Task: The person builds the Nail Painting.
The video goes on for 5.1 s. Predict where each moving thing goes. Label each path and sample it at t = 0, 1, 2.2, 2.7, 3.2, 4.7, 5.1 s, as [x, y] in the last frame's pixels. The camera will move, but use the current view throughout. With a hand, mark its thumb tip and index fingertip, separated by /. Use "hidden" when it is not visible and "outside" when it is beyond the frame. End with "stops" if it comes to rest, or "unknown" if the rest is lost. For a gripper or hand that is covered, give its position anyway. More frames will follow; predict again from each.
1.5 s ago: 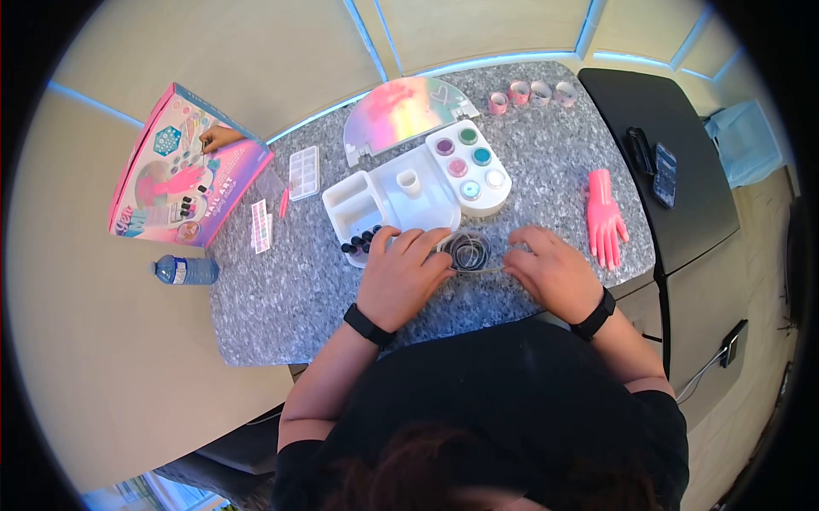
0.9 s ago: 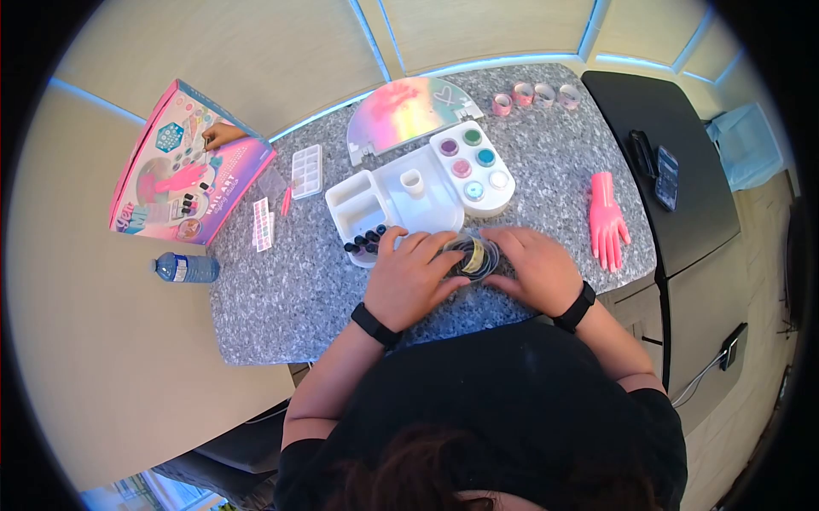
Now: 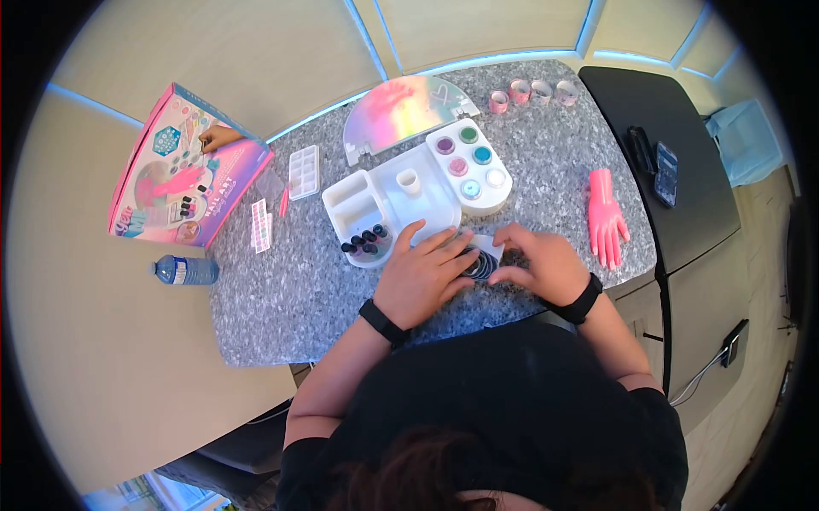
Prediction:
yellow patterned sticker roll: [481, 261] [477, 258] [338, 222] stops
pink sticker roll: [498, 101] [498, 101] [498, 101] [498, 101] [498, 101] [454, 272] [459, 282]
pink sticker roll: [518, 91] [518, 91] [518, 91] [518, 91] hidden [468, 269] [470, 276]
left hand: [467, 282]/[474, 250] [457, 269]/[459, 265] [317, 242]/[306, 221] [334, 255]/[322, 214] [258, 274]/[265, 225] [444, 286]/[437, 270] [440, 300]/[435, 289]
right hand: [494, 269]/[500, 237] [487, 274]/[487, 233] [349, 223]/[329, 193] [361, 208]/[360, 209] [437, 107]/[433, 86] [483, 284]/[465, 273] [493, 292]/[475, 285]

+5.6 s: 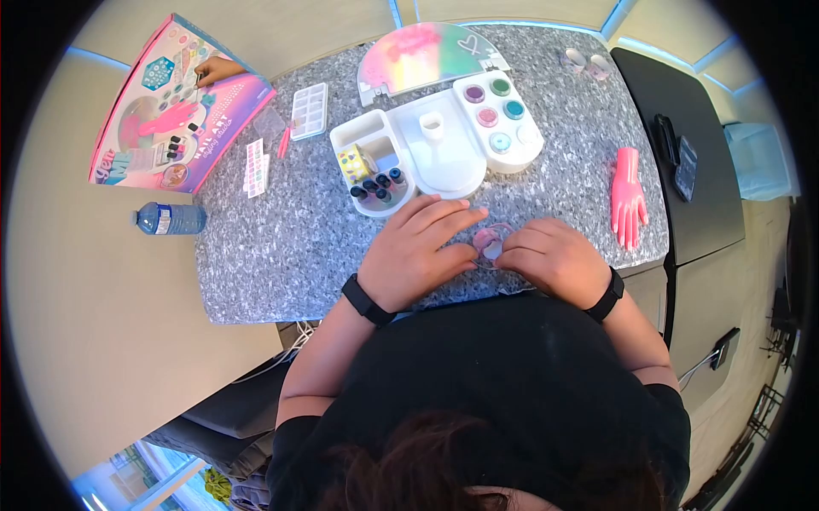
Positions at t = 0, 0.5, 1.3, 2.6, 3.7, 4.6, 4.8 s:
pink sticker roll: [489, 244] [493, 250] [483, 210] [499, 230] [492, 229] [497, 226] [499, 226]
pink sticker roll: [491, 243] [494, 248] [490, 202] [504, 221] [497, 222] stops
pale lilac sticker roll: [573, 60] [573, 60] [573, 60] [573, 60] [573, 70] [536, 214] [536, 214]
left hand: [467, 264]/[465, 251] [470, 264]/[473, 258] [463, 243]/[460, 184] [464, 242]/[489, 233] [465, 223]/[479, 203] [478, 240]/[478, 216] [484, 244]/[482, 219]
right hand: [518, 265]/[504, 258] [524, 266]/[510, 257] [502, 231]/[499, 221] [522, 252]/[516, 244] [581, 80]/[583, 71] [552, 229]/[551, 220] [553, 228]/[552, 221]

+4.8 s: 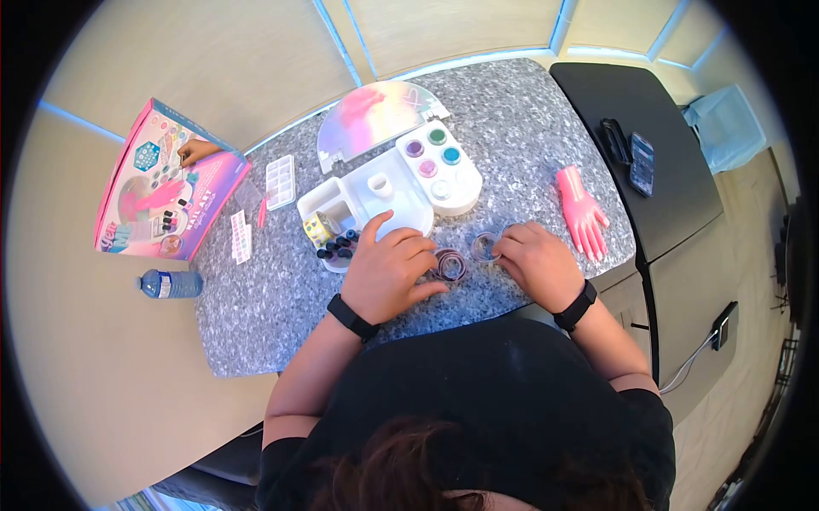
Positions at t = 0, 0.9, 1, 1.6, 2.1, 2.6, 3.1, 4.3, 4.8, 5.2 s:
pale lilac sticker roll: [484, 248] [453, 258] [447, 267] [444, 270] [449, 273] [443, 264] [436, 266] [437, 272] [437, 269] [443, 267]
left hand: [439, 283]/[433, 262] [430, 267]/[428, 260] [422, 275]/[419, 268] [428, 284]/[433, 277] [417, 282]/[430, 282] [403, 284]/[401, 276] [401, 271]/[403, 270] [426, 281]/[429, 270] [417, 278]/[426, 277] [434, 286]/[441, 264]
right hand: [503, 257]/[501, 251] [483, 262]/[478, 254] [478, 272]/[474, 264] [472, 284]/[466, 273] [469, 281]/[453, 255] [478, 266]/[469, 248] [486, 272]/[469, 249] [462, 290]/[448, 280] [466, 284]/[468, 274] [499, 255]/[503, 245]

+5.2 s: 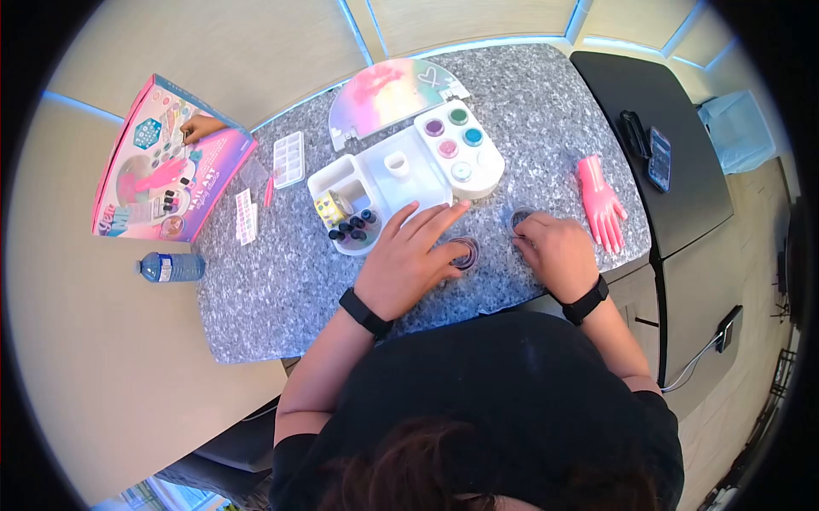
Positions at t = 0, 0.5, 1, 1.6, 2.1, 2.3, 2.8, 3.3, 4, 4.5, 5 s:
pale lilac sticker roll: [522, 222] [462, 253] [458, 253] [456, 259] [456, 258] [455, 258] [457, 255] [463, 253] [393, 204] [350, 195] [382, 199]
white nail art station: [404, 175] [404, 175] [404, 175] [404, 175] [404, 175] [404, 175] [404, 175] [404, 175] [404, 175] [404, 175] [435, 184]
left hand: [452, 272]/[460, 249] [444, 263]/[442, 243] [433, 266]/[432, 253] [434, 276]/[434, 261] [431, 269]/[434, 257] [432, 269]/[431, 258] [441, 274]/[437, 259] [449, 271]/[450, 259] [380, 230]/[368, 217] [311, 237]/[304, 213] [329, 221]/[326, 196]
right hand: [519, 243]/[523, 232] [484, 262]/[486, 253] [486, 263]/[484, 255] [484, 272]/[478, 263] [476, 274]/[466, 264] [472, 276]/[462, 263] [472, 275]/[468, 264] [480, 263]/[473, 233] [412, 213]/[397, 182] [363, 203]/[348, 182] [393, 200]/[383, 182]

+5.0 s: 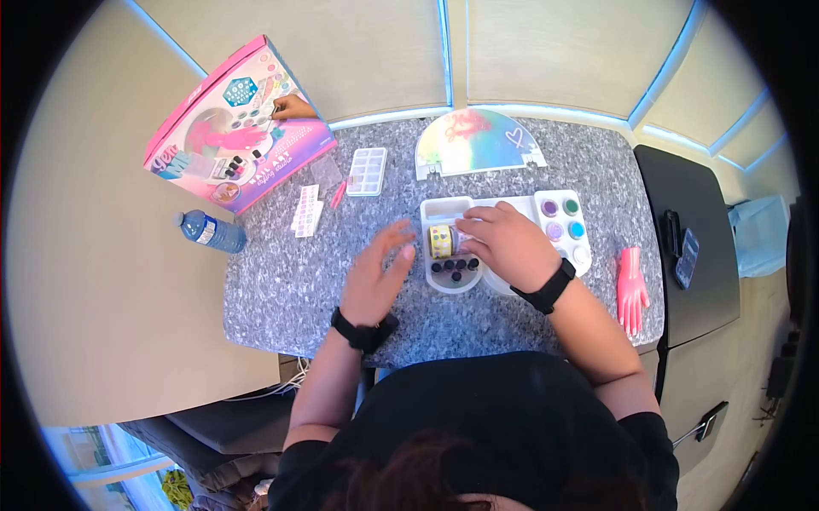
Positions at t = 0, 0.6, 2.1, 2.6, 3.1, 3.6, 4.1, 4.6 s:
pale lilac sticker roll: [458, 239] [480, 255] stops
white nail art station: [504, 239] [523, 254] stops
clear compartment case of nails: [366, 171] [375, 163] [467, 206] stops
colorful nail sticker sheet: [306, 211] [306, 211] [315, 202] [375, 200] [397, 213] [405, 243] [402, 251] [402, 251]
white adhesive tab sheet: [316, 216] [316, 216] [320, 225] [396, 224] [425, 236] [461, 219] stops
left hand: [408, 245]/[405, 220] [384, 176]/[353, 149] [320, 217]/[293, 194] [385, 217]/[379, 202] [406, 227]/[403, 212] [393, 244]/[379, 237] [333, 180]/[314, 157] [330, 175]/[323, 158]
right hand: [467, 243]/[462, 224] [507, 269]/[498, 236] [488, 205]/[483, 175] [458, 220]/[455, 196] [443, 230]/[442, 217] [479, 211]/[474, 201] [487, 214]/[478, 209] [481, 227]/[466, 212]

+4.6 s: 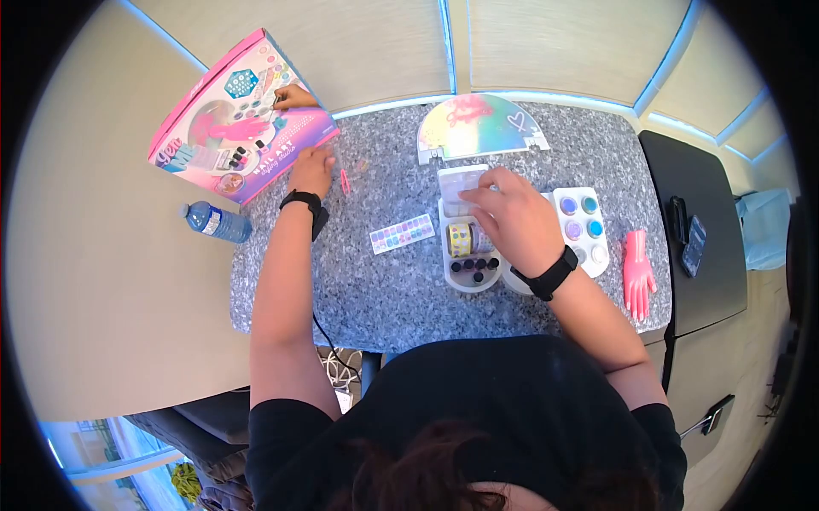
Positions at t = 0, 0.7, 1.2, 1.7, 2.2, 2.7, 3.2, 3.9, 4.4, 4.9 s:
colorful nail sticker sheet: [402, 234] [402, 234] [402, 234] [402, 234] [406, 232] [403, 240] [470, 206] stops
small clear plastic sheet: [330, 158] [322, 171] [355, 172] [466, 202] [465, 200] hidden hidden hidden hidden hidden
small pink nail brushes: [344, 181] [344, 181] [344, 181] [344, 181] [344, 181] [344, 181] [344, 181] [360, 175] [367, 141] [371, 150]
left hand: [333, 163]/[326, 147] [333, 188]/[318, 161] [340, 166]/[340, 153] [437, 222]/[426, 213] [401, 245]/[399, 214] [401, 255]/[397, 237] [415, 208]/[408, 198] [353, 186]/[345, 184] [360, 167]/[346, 148] [369, 153]/[365, 147]
right hand: [483, 209]/[467, 194] [489, 210]/[480, 198] [479, 220]/[474, 198] [485, 202]/[486, 187] [477, 201]/[477, 194] [476, 211]/[476, 194] [481, 206]/[478, 199] [473, 210]/[469, 202] [473, 219]/[473, 198] [506, 218]/[508, 204]

